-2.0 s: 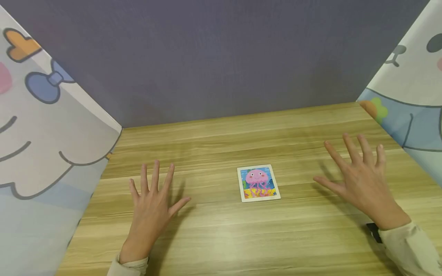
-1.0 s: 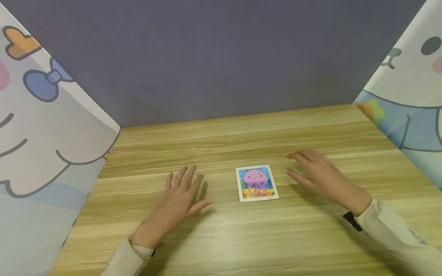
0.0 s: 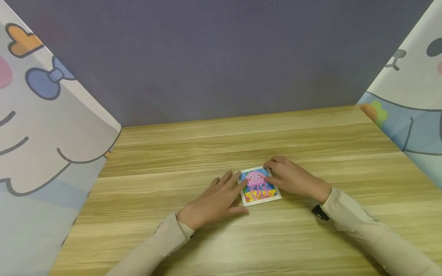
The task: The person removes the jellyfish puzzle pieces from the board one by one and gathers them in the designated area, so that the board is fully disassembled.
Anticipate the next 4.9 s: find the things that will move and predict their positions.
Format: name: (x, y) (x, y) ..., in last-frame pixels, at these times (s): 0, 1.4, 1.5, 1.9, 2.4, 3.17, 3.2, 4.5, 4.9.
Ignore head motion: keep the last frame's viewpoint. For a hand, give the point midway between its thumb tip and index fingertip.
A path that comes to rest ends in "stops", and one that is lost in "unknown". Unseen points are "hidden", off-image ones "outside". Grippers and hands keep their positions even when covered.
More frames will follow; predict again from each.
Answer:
right hand: (265, 176) (265, 182) (264, 181) (263, 181) (263, 184) (264, 181) (264, 182) (265, 183) (262, 186)

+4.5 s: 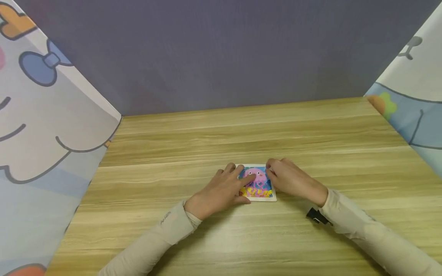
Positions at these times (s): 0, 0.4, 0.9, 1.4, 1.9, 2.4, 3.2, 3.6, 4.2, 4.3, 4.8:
blue and pink corner puzzle piece with jellyfish cheek: (264, 171) (264, 171) (264, 171) (264, 171) (263, 169) (264, 168) (264, 171) (263, 168) (260, 167) (261, 167) (270, 159)
right hand: (268, 175) (265, 178) (265, 175) (265, 171) (266, 169) (268, 170) (267, 175) (268, 170) (262, 167) (262, 167) (272, 157)

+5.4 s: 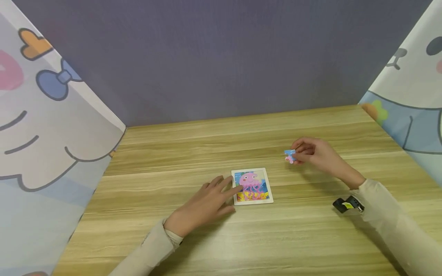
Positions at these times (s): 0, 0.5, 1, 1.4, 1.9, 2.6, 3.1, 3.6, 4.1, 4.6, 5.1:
blue and pink corner puzzle piece with jellyfish cheek: (290, 156) (308, 150) (319, 156) stops
right hand: (295, 154) (313, 148) (324, 154) (326, 155) (312, 148) (261, 160) (246, 176) (250, 174) (248, 175) (249, 177) (251, 173)

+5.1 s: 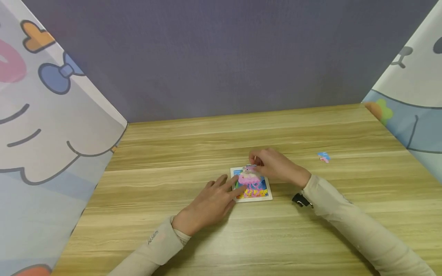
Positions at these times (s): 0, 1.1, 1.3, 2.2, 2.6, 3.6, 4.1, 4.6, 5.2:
pink puzzle piece with jellyfish eyes: (249, 169) (263, 163) (273, 162) (298, 148) (302, 154) (308, 157) stops
right hand: (253, 170) (267, 164) (277, 162) (307, 148) (310, 152) (315, 156) (316, 155) (303, 155) (274, 156)

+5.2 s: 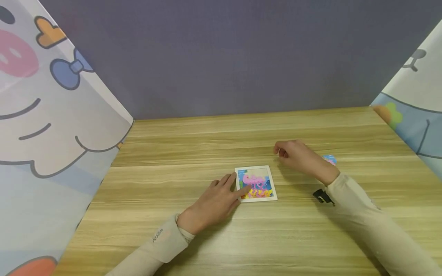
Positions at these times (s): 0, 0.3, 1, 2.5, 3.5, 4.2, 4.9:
mostly blue corner puzzle piece: (242, 174) (242, 174) (242, 174) (242, 175) (244, 174) (256, 165) (265, 158)
right hand: (280, 157) (263, 162) (242, 171) (244, 177) (246, 174) (256, 166) (265, 159)

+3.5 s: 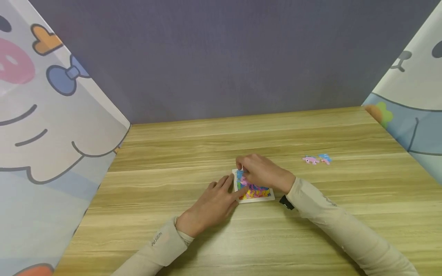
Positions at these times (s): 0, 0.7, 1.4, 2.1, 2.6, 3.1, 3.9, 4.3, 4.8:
mostly blue corner puzzle piece: (240, 175) (252, 166) (261, 158) (286, 155) (291, 161) stops
right hand: (243, 174) (252, 167) (261, 159) (288, 155) (294, 159) (293, 158) (286, 159) (260, 159) (243, 174)

